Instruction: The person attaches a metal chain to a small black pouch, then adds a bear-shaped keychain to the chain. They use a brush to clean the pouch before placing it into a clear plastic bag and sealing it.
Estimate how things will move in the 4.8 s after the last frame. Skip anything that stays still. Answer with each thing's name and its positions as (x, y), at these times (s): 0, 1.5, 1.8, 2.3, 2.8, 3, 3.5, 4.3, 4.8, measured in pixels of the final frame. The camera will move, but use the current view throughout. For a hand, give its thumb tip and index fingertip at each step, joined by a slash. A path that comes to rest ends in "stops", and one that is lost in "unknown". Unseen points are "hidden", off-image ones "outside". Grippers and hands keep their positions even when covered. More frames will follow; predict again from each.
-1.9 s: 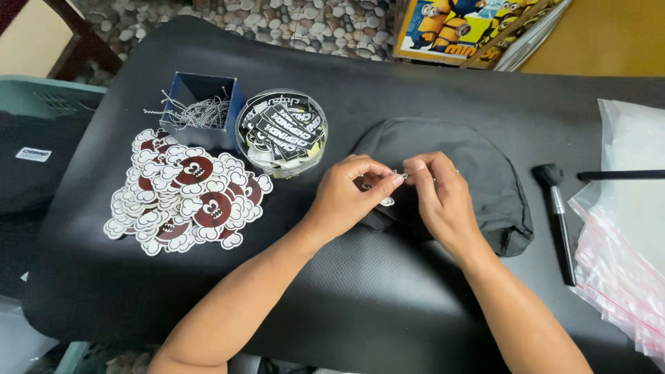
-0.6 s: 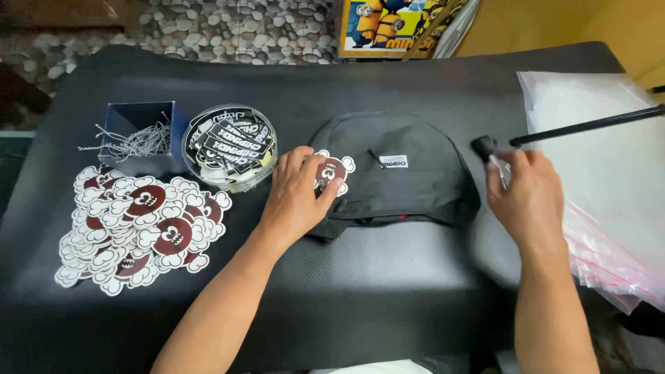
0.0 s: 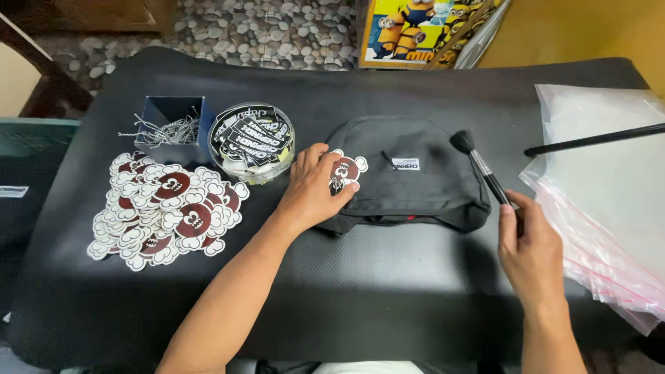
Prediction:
black fabric pouch: (403, 173) (406, 175) (409, 170) (407, 172) (406, 173) (403, 172) (404, 170) (451, 168) (414, 191)
bear-shaped keychain tag with chain: (344, 172) (342, 174) (326, 165) (351, 177) (338, 175) (339, 173) (322, 160) (357, 180) (399, 280)
black makeup brush: (490, 182) (466, 209) (527, 209) (459, 210) (397, 168) (394, 152) (526, 170) (584, 132) (550, 155)
left hand: (355, 188)/(340, 160) (355, 187)/(343, 163) (380, 212)/(375, 187) (368, 181)/(360, 167) (321, 149)/(321, 155) (331, 153)/(327, 163) (370, 220)/(359, 186) (374, 219)/(385, 188) (387, 210)/(386, 209)
right hand: (506, 211)/(508, 195) (481, 222)/(480, 212) (539, 219)/(533, 212) (479, 221)/(469, 208) (412, 168)/(407, 162) (418, 155)/(404, 146) (503, 182)/(502, 179) (537, 181)/(561, 183) (570, 177)/(565, 164)

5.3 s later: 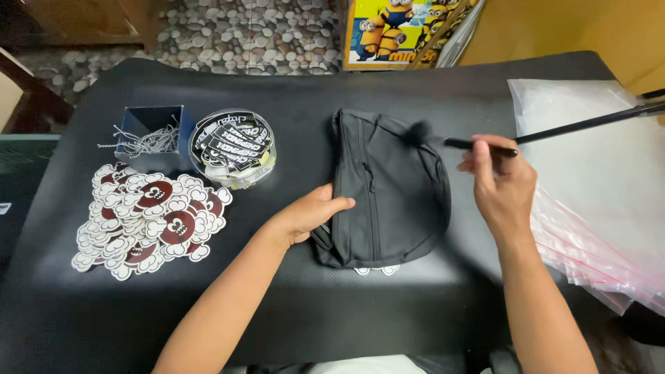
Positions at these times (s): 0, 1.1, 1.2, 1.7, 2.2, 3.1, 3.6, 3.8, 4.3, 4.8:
black fabric pouch: (387, 190) (385, 188) (384, 189) (381, 190) (381, 189) (419, 80) (406, 232) (403, 231) stops
black makeup brush: (462, 143) (453, 173) (443, 174) (389, 161) (416, 149) (496, 172) (511, 176) (475, 179) (428, 164) (433, 163)
left hand: (350, 201)/(354, 191) (351, 199)/(357, 197) (347, 203)/(355, 195) (348, 207)/(356, 193) (340, 207)/(347, 198) (359, 176)/(374, 148) (320, 184)/(370, 179) (334, 181)/(343, 153) (355, 204)/(342, 156) (354, 203)/(341, 156)
right hand: (480, 145)/(474, 142) (456, 167)/(458, 175) (437, 168)/(440, 171) (384, 170)/(385, 155) (429, 151)/(422, 143) (522, 189)/(514, 177) (535, 192)/(529, 185) (495, 190)/(491, 181) (446, 171)/(437, 160) (441, 159)/(441, 161)

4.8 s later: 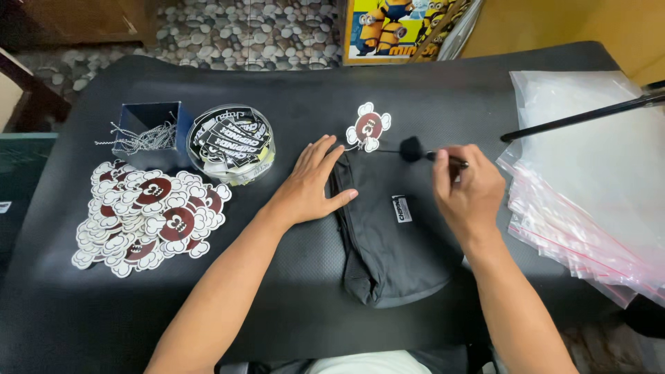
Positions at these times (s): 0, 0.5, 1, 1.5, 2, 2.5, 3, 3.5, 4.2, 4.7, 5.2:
bear-shaped keychain tag with chain: (368, 127) (368, 127) (368, 127) (368, 127) (379, 170) stops
black makeup brush: (434, 156) (459, 168) (466, 247) (470, 193) (498, 170) (419, 147) (496, 160) (491, 181) stops
clear plastic zip bag: hidden hidden hidden hidden hidden hidden hidden (616, 169) (628, 177) (624, 171) (430, 146)
left hand: (355, 197)/(341, 150) (354, 194)/(341, 150) (350, 191)/(341, 147) (351, 142)/(328, 118) (369, 155)/(378, 148) (375, 198)/(368, 171) (372, 199)/(368, 172) (367, 198)/(365, 164) (373, 207)/(369, 171) (371, 202)/(369, 168) (357, 172)/(336, 119)
right hand: (443, 151)/(442, 154) (464, 166)/(464, 166) (482, 220)/(476, 245) (488, 192)/(480, 189) (518, 178)/(507, 169) (419, 148)/(421, 143) (493, 177)/(491, 163) (519, 205)/(519, 194) (643, 217)/(640, 219) outside (396, 196)/(403, 191)

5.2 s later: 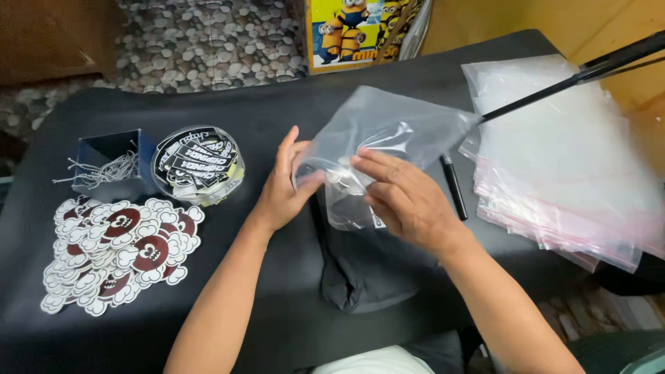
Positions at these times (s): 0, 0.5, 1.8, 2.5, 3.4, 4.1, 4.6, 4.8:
black fabric pouch: (374, 237) (374, 237) (397, 251) (406, 256) (376, 239) (366, 218) (363, 220) (362, 210)
bear-shaped keychain tag with chain: (346, 179) (346, 179) (390, 198) (404, 209) (377, 187) (355, 167) (354, 170) (348, 161)
clear plastic zip bag: (384, 145) (337, 130) (343, 126) (347, 121) (351, 126) stops
left hand: (325, 178)/(297, 129) (328, 172)/(291, 127) (312, 150)/(309, 150) (325, 147)/(321, 151) (343, 173)/(343, 170) (336, 175)/(343, 169) (312, 181)/(319, 178) (307, 180)/(321, 178)
right hand: (359, 196)/(365, 191) (383, 153)/(385, 152) (444, 228)/(452, 210) (458, 251)/(464, 234) (424, 214)/(426, 212) (418, 191)/(425, 177) (401, 287)/(381, 255) (418, 261)/(377, 238)

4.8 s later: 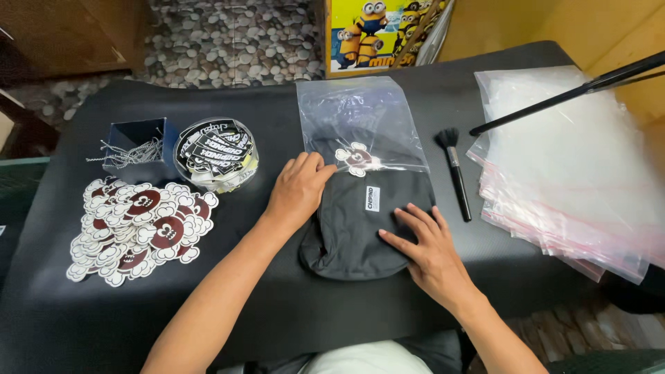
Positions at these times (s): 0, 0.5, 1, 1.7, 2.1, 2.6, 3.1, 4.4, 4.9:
black fabric pouch: (368, 206) (365, 212) (363, 222) (354, 189) (349, 165) (343, 167) (343, 156) (346, 162) (346, 162)
bear-shaped keychain tag with chain: (357, 159) (353, 165) (346, 175) (333, 146) (327, 126) (324, 133) (322, 118) stops
clear plastic zip bag: (359, 125) (357, 140) (356, 149) (343, 143) (342, 141) (340, 159) stops
left hand: (317, 174)/(330, 172) (312, 201)/(332, 199) (304, 219)/(315, 214) (313, 218)/(323, 216) (312, 217)/(321, 213) (307, 226)/(312, 223) (314, 227)/(323, 224) (295, 244)/(302, 240) (293, 244)/(299, 243)
right hand: (420, 257)/(381, 232) (414, 266)/(377, 241) (402, 281)/(374, 251) (365, 256)/(362, 244) (359, 223)/(361, 213) (348, 235)/(353, 223) (350, 220)/(354, 194) (424, 214)/(425, 196) (423, 220)/(422, 202)

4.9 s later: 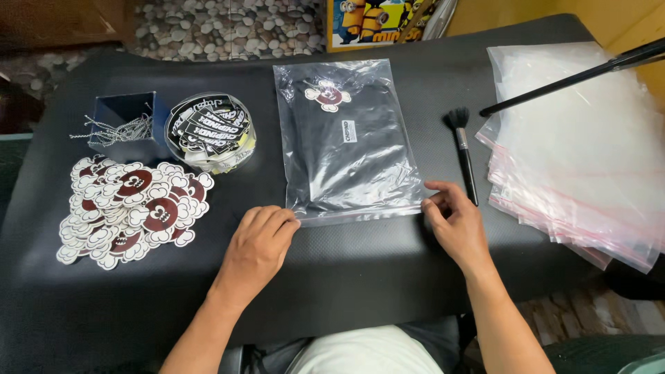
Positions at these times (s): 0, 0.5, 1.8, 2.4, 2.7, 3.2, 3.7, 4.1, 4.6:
left hand: (292, 228)/(298, 226) (339, 217)/(341, 215) (338, 218)/(337, 225) (337, 219)/(337, 227) (339, 220)/(338, 227) (340, 216)/(347, 220) (343, 218)/(348, 222) (344, 220)/(345, 225) (344, 219)/(344, 226)
right hand: (427, 203)/(427, 185) (425, 203)/(421, 192) (382, 225)/(368, 215) (383, 227)/(369, 217) stops

